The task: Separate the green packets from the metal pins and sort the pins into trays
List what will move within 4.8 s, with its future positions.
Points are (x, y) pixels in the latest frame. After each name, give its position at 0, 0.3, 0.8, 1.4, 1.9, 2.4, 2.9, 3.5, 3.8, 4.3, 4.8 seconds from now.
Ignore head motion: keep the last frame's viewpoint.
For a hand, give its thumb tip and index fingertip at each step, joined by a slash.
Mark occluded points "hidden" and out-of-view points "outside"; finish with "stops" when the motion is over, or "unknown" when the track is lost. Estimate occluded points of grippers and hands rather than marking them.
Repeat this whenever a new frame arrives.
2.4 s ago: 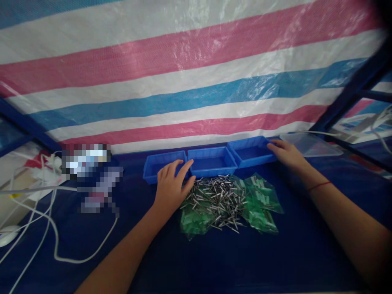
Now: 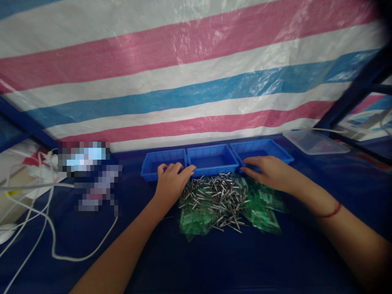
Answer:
small green packet: (267, 197) (267, 197) (267, 197) (267, 197) (267, 197) (263, 196) (213, 174) (208, 171) (211, 174) (179, 157) (160, 170)
left hand: (192, 174)/(195, 167) (183, 190)/(187, 171) (170, 229)/(171, 210) (194, 206)/(196, 207) (254, 246)/(245, 201) (246, 235)/(244, 207) (206, 176)/(207, 177) (197, 175)/(200, 177) (197, 173)/(200, 173) (168, 160)/(168, 152) (163, 162)/(162, 158)
right hand: (243, 169)/(242, 169) (234, 196)/(229, 172) (215, 206)/(207, 192) (219, 191)/(215, 183) (264, 226)/(260, 193) (274, 207)/(268, 194) (219, 166)/(213, 161) (222, 170)/(221, 171) (224, 169)/(220, 168) (223, 173)/(221, 156) (259, 185)/(264, 187)

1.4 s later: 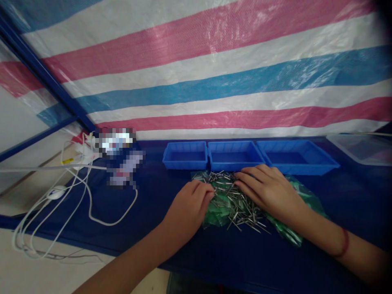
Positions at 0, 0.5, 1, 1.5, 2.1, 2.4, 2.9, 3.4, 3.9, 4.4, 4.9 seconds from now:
small green packet: (303, 196) (303, 196) (292, 197) (238, 164) (233, 161) (236, 164) (203, 145) (184, 154) stops
small green packet: hidden hidden hidden hidden hidden hidden hidden (286, 183) (286, 183) (274, 180) (257, 175)
left hand: (212, 194)/(214, 196) (275, 245)/(269, 198) (266, 232)/(266, 205) (228, 167)/(228, 169) (219, 165)/(221, 169) (219, 163)/(221, 164) (190, 148)/(190, 141) (184, 150)/(183, 146) (202, 159)/(204, 157) (210, 166)/(214, 164) (241, 187)/(237, 174)
right hand: (239, 185)/(235, 177) (288, 229)/(288, 195) (304, 212)/(297, 197) (244, 158)/(238, 154) (247, 163)/(245, 164) (250, 162)/(244, 161) (249, 165)/(247, 149) (288, 185)/(293, 189) (287, 188)/(286, 180) unknown

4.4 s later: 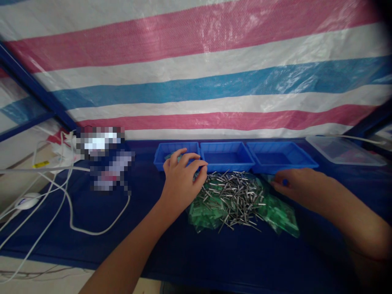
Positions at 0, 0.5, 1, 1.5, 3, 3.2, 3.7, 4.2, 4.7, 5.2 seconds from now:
small green packet: (264, 181) (250, 179) (238, 177) (233, 174) (161, 130) (176, 140) (178, 158) stops
small green packet: (279, 212) (279, 212) (279, 212) (279, 212) (279, 212) (279, 212) (279, 212) (280, 191) (219, 167) (225, 168)
left hand: (203, 169)/(207, 166) (233, 189)/(229, 176) (229, 184)/(226, 191) (222, 177)/(220, 188) (156, 137)/(155, 133) (170, 143)/(167, 136) (178, 151)/(177, 151) (217, 179)/(218, 173) (213, 173)/(211, 181) (210, 169)/(211, 166)

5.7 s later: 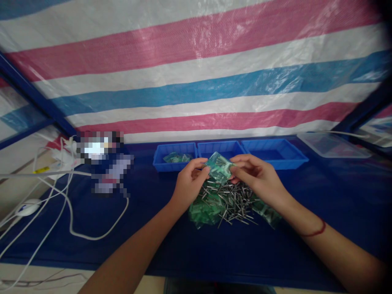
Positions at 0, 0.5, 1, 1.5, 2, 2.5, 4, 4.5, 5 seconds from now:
small green packet: (219, 167) (204, 152) (163, 140) (167, 154) (177, 158) hidden hidden hidden hidden
small green packet: (269, 213) (269, 213) (269, 213) (269, 213) (271, 212) hidden (219, 167) (175, 149) (175, 157)
left hand: (209, 169)/(208, 162) (192, 157)/(195, 153) (156, 144)/(158, 141) (161, 155)/(163, 155) (168, 157)/(169, 158) (194, 160)/(193, 154) (210, 169)/(210, 160) (168, 147)/(169, 143) (180, 155)/(177, 160)
right hand: (231, 170)/(231, 164) (237, 165)/(236, 157) (236, 169)/(233, 163) (243, 169)/(243, 172) (271, 228)/(264, 203) unknown

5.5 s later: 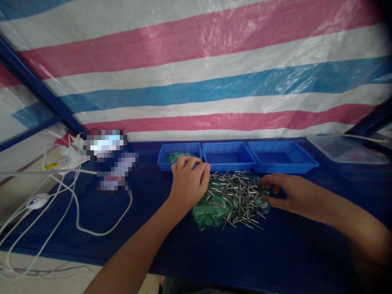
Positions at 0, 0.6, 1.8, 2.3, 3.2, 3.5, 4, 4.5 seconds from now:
small green packet: (262, 186) (262, 186) (262, 185) (266, 184) (222, 167) (223, 168) (225, 169) (213, 155)
left hand: (209, 169)/(209, 168) (242, 207)/(245, 201) (244, 212)/(247, 205) (242, 209)/(246, 202) (214, 168)/(214, 173) (212, 167)/(213, 168) (214, 169)/(215, 164) (198, 157)/(199, 154)
right hand: (263, 197)/(257, 188) (263, 182)/(263, 181) (266, 194)/(261, 186) (276, 190)/(273, 191) (234, 170)/(234, 171) (234, 171)/(233, 172) (236, 171)/(237, 168) (245, 166)/(244, 157)

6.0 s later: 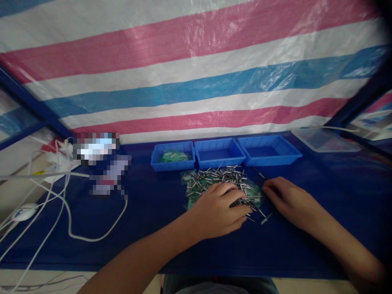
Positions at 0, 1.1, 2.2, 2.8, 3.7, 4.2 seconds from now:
small green packet: (256, 196) (239, 158) (217, 166) (216, 162) (174, 148) (178, 153)
left hand: (246, 218)/(250, 212) (214, 171)/(213, 162) (206, 162)/(210, 164) (204, 165)/(203, 163) (168, 147)/(168, 146) (189, 167)/(187, 171)
right hand: (263, 189)/(262, 192) (249, 158)/(249, 155) (233, 164)/(228, 163) (238, 162)/(235, 153) (245, 155)/(243, 150) (240, 175)/(240, 180)

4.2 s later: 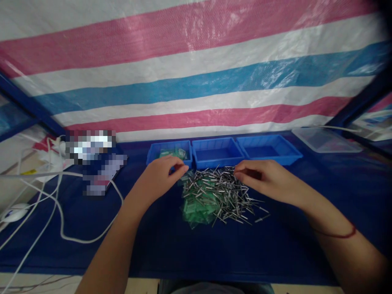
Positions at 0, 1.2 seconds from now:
small green packet: (187, 176) (188, 168)
right hand: (238, 177)/(238, 182) (220, 184)/(215, 178)

